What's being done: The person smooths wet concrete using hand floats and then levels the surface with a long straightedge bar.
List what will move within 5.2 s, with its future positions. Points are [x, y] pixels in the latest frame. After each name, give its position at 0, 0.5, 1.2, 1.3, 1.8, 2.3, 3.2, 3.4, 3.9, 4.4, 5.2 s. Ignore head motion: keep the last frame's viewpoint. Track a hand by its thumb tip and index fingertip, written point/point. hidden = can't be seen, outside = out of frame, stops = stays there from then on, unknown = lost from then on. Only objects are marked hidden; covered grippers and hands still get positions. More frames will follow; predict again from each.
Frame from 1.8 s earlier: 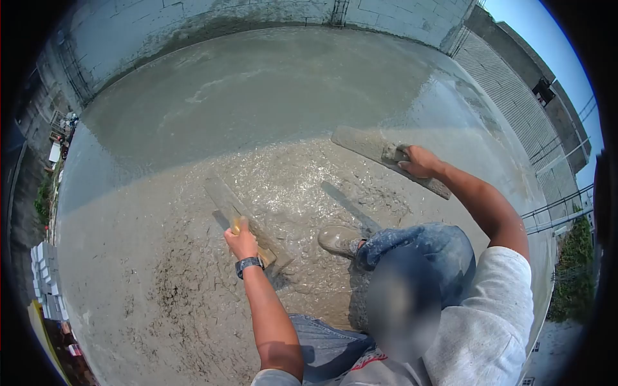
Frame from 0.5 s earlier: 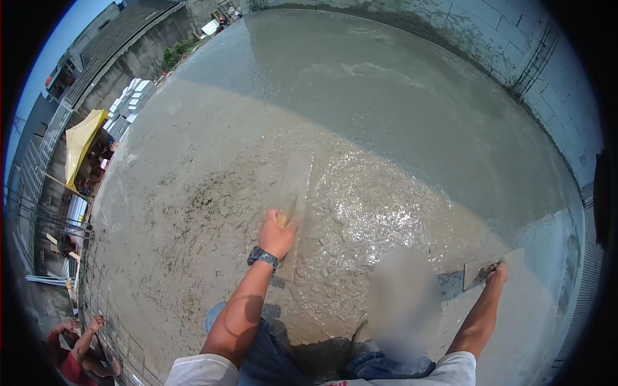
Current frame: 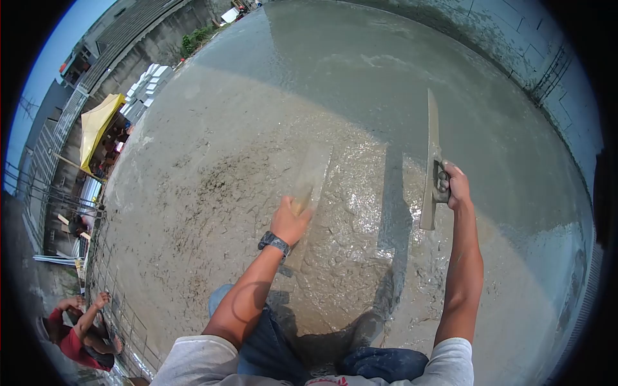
steel trowel with yellow wooden handle: [307, 198] [274, 213] [311, 221] [307, 217] [327, 219] [341, 225] [354, 237] [352, 241] [330, 230] [308, 228] [175, 300]
long grey cement-covered hand float: [433, 164] [320, 263] [451, 277] [456, 287] [420, 320] [504, 288] [502, 282] [477, 247] [475, 251] [455, 223] [333, 322]
left hand: [308, 208]/[288, 199] [274, 192]/[259, 192] [315, 210]/[300, 205] [310, 211]/[296, 205] [332, 217]/[316, 207] [340, 224]/[328, 216] [349, 245]/[340, 233] [348, 246]/[339, 232] [327, 246]/[315, 229] [313, 254]/[290, 234] [177, 316]/[169, 313]
right hand: [447, 167]/[444, 170] [321, 262]/[324, 263] [454, 281]/[450, 287] [459, 290]/[454, 295] [424, 333]/[427, 327] [503, 293]/[504, 298] [505, 287]/[502, 291] [483, 252]/[480, 254] [478, 260]/[479, 261] [463, 224]/[461, 227] [358, 342]/[363, 321]

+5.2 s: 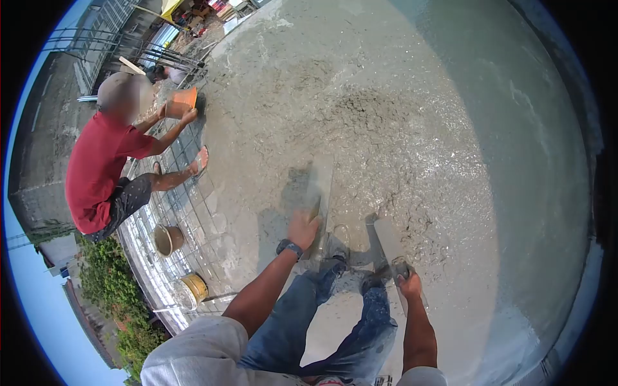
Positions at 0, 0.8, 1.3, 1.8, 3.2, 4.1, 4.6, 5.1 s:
steel trowel with yellow wooden handle: [318, 205] [257, 241] [276, 298] [311, 298] [329, 258] [336, 280] [333, 257] [330, 248]
long grey cement-covered hand float: [394, 256] [375, 290] [344, 354] [323, 340] [355, 248] [329, 340] [399, 293] [375, 222]
left hand: [318, 218]/[304, 210] [260, 237]/[248, 230] [282, 301]/[277, 293] [309, 299]/[307, 295] [331, 257]/[328, 253] [329, 284]/[329, 279] [326, 263]/[326, 257] [330, 247]/[326, 244]
right hand: [399, 276]/[408, 266] [374, 287]/[381, 284] [344, 358]/[344, 358] [323, 344]/[319, 341] [354, 247]/[350, 246] [332, 345]/[332, 341] [399, 300]/[394, 298] [369, 236]/[370, 238]

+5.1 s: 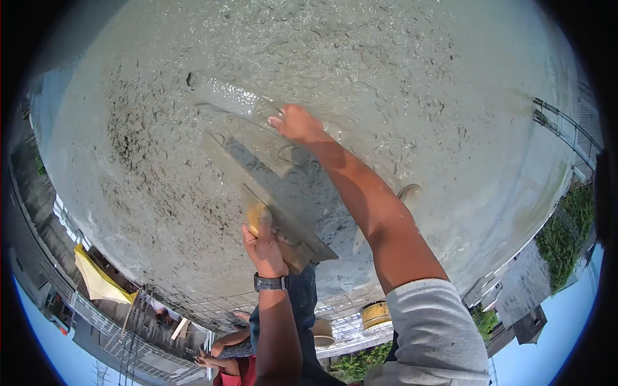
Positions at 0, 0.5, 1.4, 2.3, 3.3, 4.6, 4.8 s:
steel trowel with yellow wooden handle: [272, 210] [297, 232] [375, 254] [373, 248] [382, 255] [314, 321] [291, 325]
long grey cement-covered hand float: [253, 106] [374, 144] [450, 200] [402, 183] [406, 218] [393, 260] [365, 256]
left hand: [266, 214]/[264, 216] [289, 225]/[285, 225] [375, 263]/[367, 259] [374, 257]/[365, 254] [383, 262]/[373, 260] [313, 325]/[308, 323] [291, 327]/[288, 327]
right hand: [277, 116]/[290, 110] [381, 162]/[381, 167] [452, 200]/[443, 205] [407, 198]/[406, 195] [416, 232]/[414, 230] [395, 268]/[395, 260] [370, 265]/[371, 256]

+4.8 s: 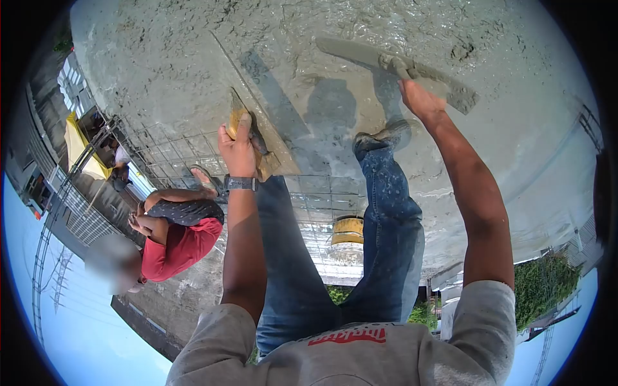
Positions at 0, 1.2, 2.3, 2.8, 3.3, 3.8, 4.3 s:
steel trowel with yellow wooden handle: [249, 116] [227, 138] [218, 132] [225, 132] [235, 126] [232, 110] [267, 103]
long grey cement-covered hand float: [398, 69] [332, 193] [323, 191] [318, 188] [313, 190] [324, 161] [363, 53]
left hand: [247, 116]/[242, 121] [228, 139]/[224, 142] [217, 128]/[215, 132] [224, 130]/[221, 132] [231, 121]/[229, 122] [229, 113]/[226, 113] [261, 100]/[257, 102]
right hand: [402, 83]/[404, 79] [327, 194]/[326, 184] [308, 196]/[312, 195] [307, 188]/[310, 181] [300, 192]/[303, 184] [317, 167]/[318, 164] [365, 71]/[367, 77]

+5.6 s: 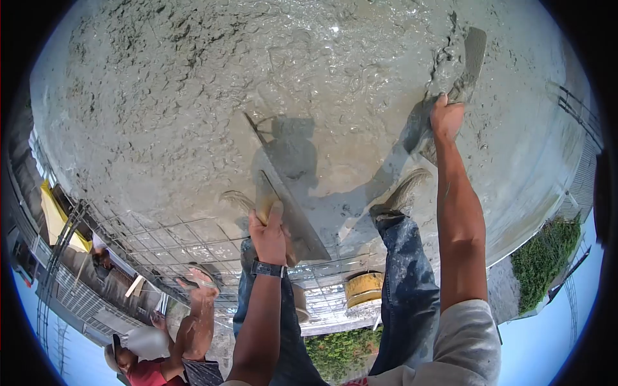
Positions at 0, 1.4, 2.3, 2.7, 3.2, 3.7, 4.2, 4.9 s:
steel trowel with yellow wooden handle: [282, 198] [382, 141] [367, 151] [374, 151] [401, 133] [451, 142] [389, 161] [265, 176]
long grey cement-covered hand float: [458, 89] [478, 58] [492, 136] [442, 23] [488, 24] [503, 178] [499, 145] [301, 134]
left hand: [279, 205]/[273, 207] [384, 160]/[372, 155] [366, 164]/[353, 160] [380, 174]/[364, 169] [407, 147]/[393, 142] [453, 157]/[445, 150] [392, 188]/[382, 181] [273, 201]/[261, 196]
right hand: [446, 99]/[452, 108] [480, 78]/[481, 85] [505, 138]/[500, 136] [449, 21]/[443, 31] [495, 40]/[492, 48] [510, 177]/[503, 182] [502, 152]/[496, 156] [301, 140]/[318, 148]

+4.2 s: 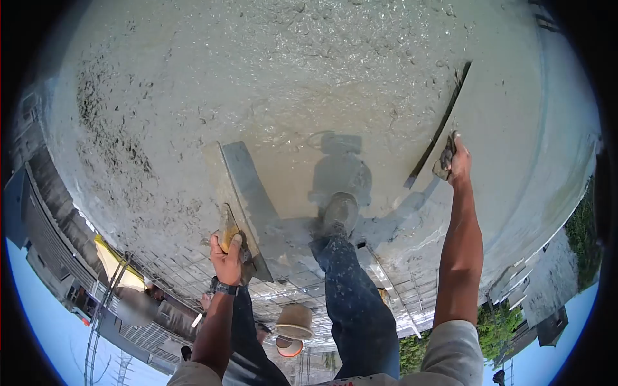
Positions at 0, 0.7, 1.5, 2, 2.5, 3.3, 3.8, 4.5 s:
steel trowel with yellow wooden handle: [237, 217] [190, 233] [158, 249] [162, 247] [179, 227] [390, 117] [384, 126] [384, 126]
long grey cement-covered hand float: [448, 125] [230, 190] [157, 218] [190, 150] [305, 147] [434, 161] stops
long aluminium straightedge bar: [388, 288] [388, 288] [388, 288] [388, 288] [388, 288] [388, 288] [414, 301] outside
left hand: [238, 239]/[230, 234] [176, 255]/[177, 251] [143, 260]/[147, 260] [147, 258]/[150, 260] [173, 246]/[172, 244] [396, 161]/[385, 140] [363, 235]/[379, 215] outside
right hand: [452, 134]/[443, 144] [210, 205]/[228, 206] [158, 226]/[167, 219] [174, 178]/[190, 171] [284, 166]/[288, 178] [413, 233]/[408, 237] [383, 263]/[374, 264] [397, 367]/[394, 349]

